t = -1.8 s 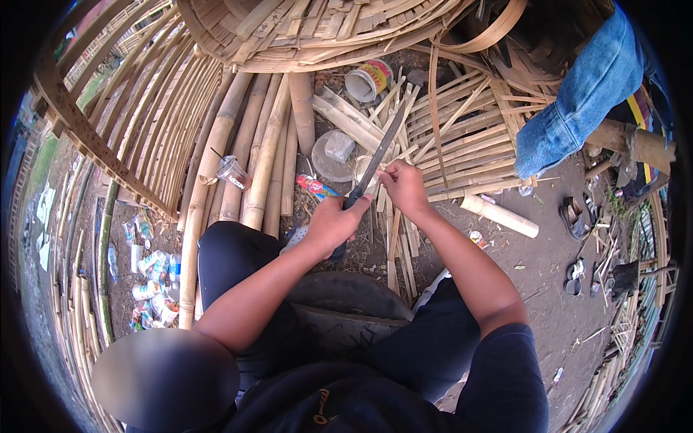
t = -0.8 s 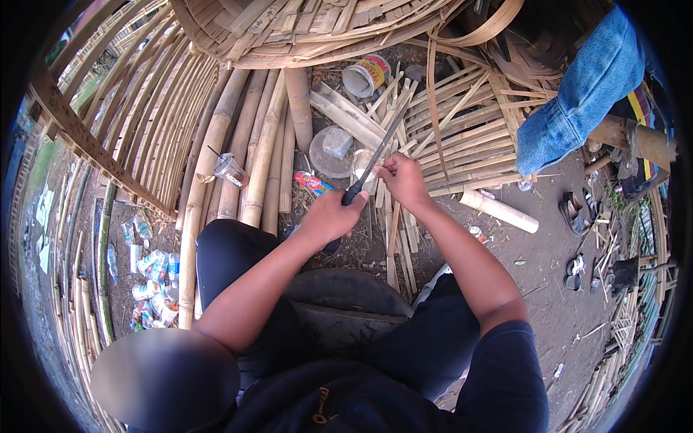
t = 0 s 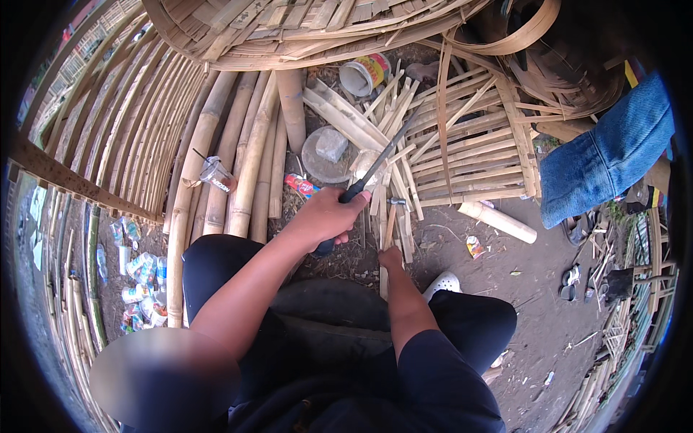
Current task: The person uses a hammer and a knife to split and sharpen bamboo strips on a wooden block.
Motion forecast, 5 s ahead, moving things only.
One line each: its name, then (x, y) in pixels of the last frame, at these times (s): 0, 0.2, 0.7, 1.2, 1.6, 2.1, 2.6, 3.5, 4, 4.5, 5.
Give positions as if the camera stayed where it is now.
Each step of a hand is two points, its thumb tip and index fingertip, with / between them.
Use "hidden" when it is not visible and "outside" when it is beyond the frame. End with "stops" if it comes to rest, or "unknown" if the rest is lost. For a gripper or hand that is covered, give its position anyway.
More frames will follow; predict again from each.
long knife with dark handle: (376, 166) (375, 163) (369, 163) (359, 143) (360, 154) (356, 155) (339, 154) (357, 187) (355, 179) (361, 175) (355, 176)
hammer with wooden handle: (391, 227) (388, 227) (392, 221) (421, 180) (416, 180) (504, 124) (426, 158) (394, 188) (402, 185) (446, 195) (493, 229)
short pale bamboo piece: (365, 170) (366, 169) (360, 177) (344, 190) (342, 197) (338, 196) (332, 193) (348, 201) (344, 193) (350, 191) (344, 191)
left hand: (368, 195)/(353, 216) (364, 194)/(347, 218) (355, 212)/(332, 215) (327, 196)/(325, 203) (324, 202)/(322, 209) (316, 206)/(313, 206) (303, 204)/(299, 208) (313, 221)/(304, 212) (317, 220)/(308, 212) (317, 215)/(307, 208) (311, 217)/(302, 210)
right hand: (379, 250)/(390, 251) (378, 252)/(386, 249) (387, 237)/(395, 240) (426, 207)/(429, 211) (430, 207)/(437, 211) (466, 178)/(470, 189) (440, 199)/(450, 208) (414, 211)/(423, 227) (420, 212)/(426, 232) (422, 215)/(428, 239) (432, 202)/(434, 227)

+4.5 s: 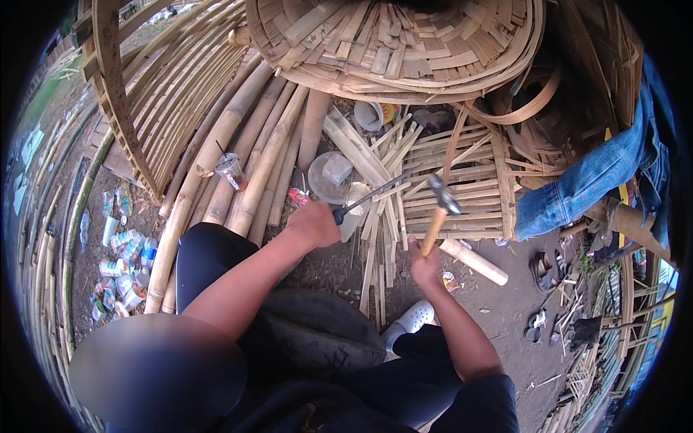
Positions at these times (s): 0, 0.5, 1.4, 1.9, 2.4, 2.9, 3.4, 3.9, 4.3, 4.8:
long knife with dark handle: (366, 197) (361, 197) (352, 196) (350, 207) (349, 213) (336, 180) (353, 202) (360, 204) (347, 208) (340, 200)
hammer with wooden handle: (436, 221) (473, 249) (441, 183) (390, 197) (385, 202) (381, 233) (392, 212) (437, 228) (530, 225) (474, 180)
short pale bamboo piece: (354, 209) (349, 208) (341, 209) (344, 212) (343, 216) (327, 202) (348, 209) (351, 211) (340, 212) (333, 207)
left hand: (323, 225)/(313, 218) (317, 225)/(309, 219) (311, 228)/(304, 221) (314, 235)/(306, 227) (312, 239)/(305, 233) (308, 229)/(300, 224) (319, 232)/(311, 227) (319, 235)/(311, 230) (312, 236)/(304, 232) (308, 228)/(300, 223)
right hand: (412, 238)/(414, 258) (423, 226)/(421, 248) (425, 216)/(429, 238) (396, 230)/(404, 247) (394, 233)/(402, 248) (391, 257)/(395, 267) (399, 234)/(402, 245) (408, 232)/(409, 248) (461, 205)/(456, 233) (436, 212)/(437, 234)

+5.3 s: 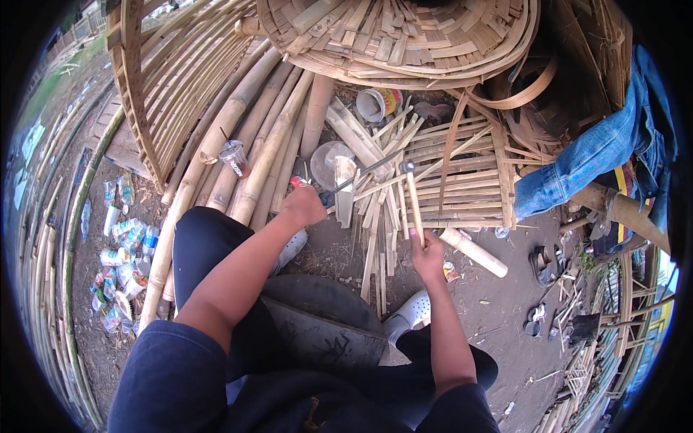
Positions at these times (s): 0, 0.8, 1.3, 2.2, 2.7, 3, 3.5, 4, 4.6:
long knife with dark handle: (355, 179) (361, 191) (357, 195) (357, 195) (357, 183) (354, 191) stops
hammer with wooden handle: (415, 201) (488, 199) (489, 196) (425, 188) (405, 216) (510, 199) (499, 186) (487, 171) (451, 169)
left hand: (318, 206)/(314, 202) (319, 214)/(315, 209) (319, 218)/(313, 213) (324, 218)/(318, 212) (324, 215)/(317, 210) (320, 218)/(314, 213) (328, 224)/(322, 220) stops
right hand: (417, 232)/(419, 241) (441, 213)/(439, 216) (442, 206)/(437, 207) (418, 214)/(419, 226) (406, 234)/(406, 249) (459, 202)/(444, 211) (450, 204)/(435, 214) (447, 199)/(436, 213) (434, 193)/(430, 205)

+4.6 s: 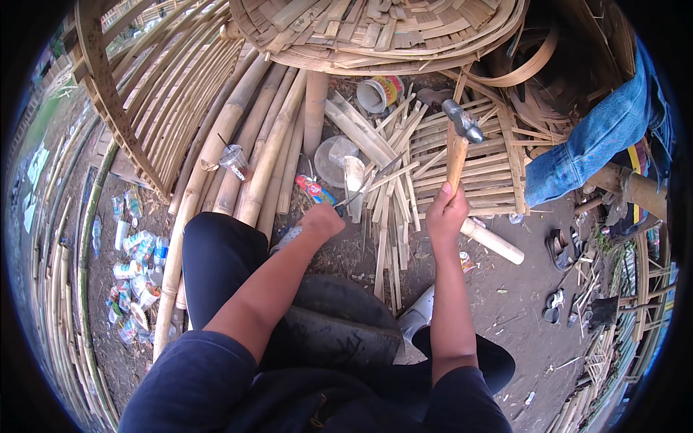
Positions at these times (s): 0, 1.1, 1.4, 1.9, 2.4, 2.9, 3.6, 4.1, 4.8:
long knife with dark handle: (362, 191) (359, 195) (367, 195) (365, 202) (366, 193) (365, 202) (373, 206) (367, 203) (363, 208)
hammer with wooden handle: (457, 157) (461, 147) (397, 199) (387, 206) (392, 221) (410, 201) (395, 208) (395, 215) (402, 213)
short pale bamboo piece: (354, 186) (351, 186) (360, 183) (359, 186) (346, 181) (361, 179) (372, 185) (355, 180) (352, 182)
left hand: (335, 220)/(328, 217) (333, 227)/(326, 223) (341, 225)/(333, 221) (342, 227)/(334, 223) (340, 226)/(332, 224) (342, 225)/(335, 222) (348, 227)/(341, 224) (345, 229)/(338, 226) (341, 231)/(335, 230)
right hand: (441, 184)/(438, 196) (448, 175)/(444, 190) (402, 213)/(406, 225) (396, 220)/(401, 231) (393, 233)/(397, 245) (406, 214)/(408, 219) (398, 220)/(402, 230) (396, 228)/(400, 238) (403, 228)/(406, 238)

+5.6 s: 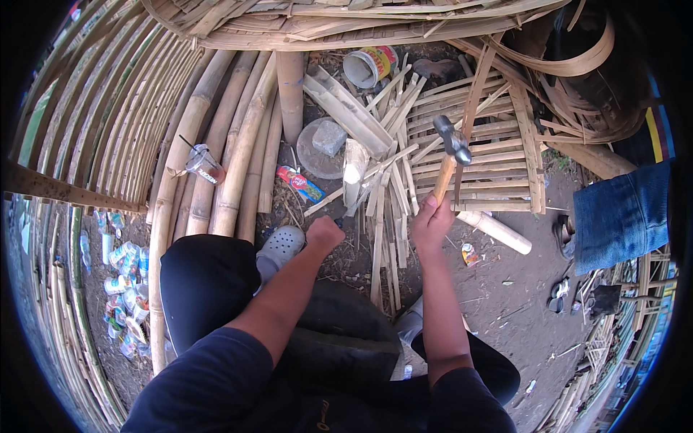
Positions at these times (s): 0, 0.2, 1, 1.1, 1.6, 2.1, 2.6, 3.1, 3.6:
long knife with dark handle: (357, 204) (362, 202) (356, 205) (356, 205) (356, 207) (357, 209) (355, 209) (351, 209) (342, 222)
hammer with wooden handle: (446, 173) (393, 215) (412, 162) (439, 174) (417, 165) (415, 170) (396, 178) (387, 224) (383, 226)
short pale bamboo piece: (354, 171) (351, 166) (348, 173) (352, 171) (345, 175) (353, 177) (346, 179) (331, 172) (340, 176)
left hand: (335, 230)/(329, 227) (340, 229)/(334, 227) (335, 232)/(328, 230) (336, 232)/(329, 230) (336, 234)/(328, 231) (337, 235)/(331, 232) (337, 234)/(329, 232) (338, 236)/(329, 231) (324, 250)/(314, 240)
right hand: (417, 197)/(418, 206) (392, 230)/(397, 240) (407, 194)/(410, 203) (413, 197)/(413, 205) (406, 200)/(408, 209) (410, 199)/(411, 211) (399, 203)/(402, 213) (385, 236)/(384, 248) (381, 237)/(379, 250)

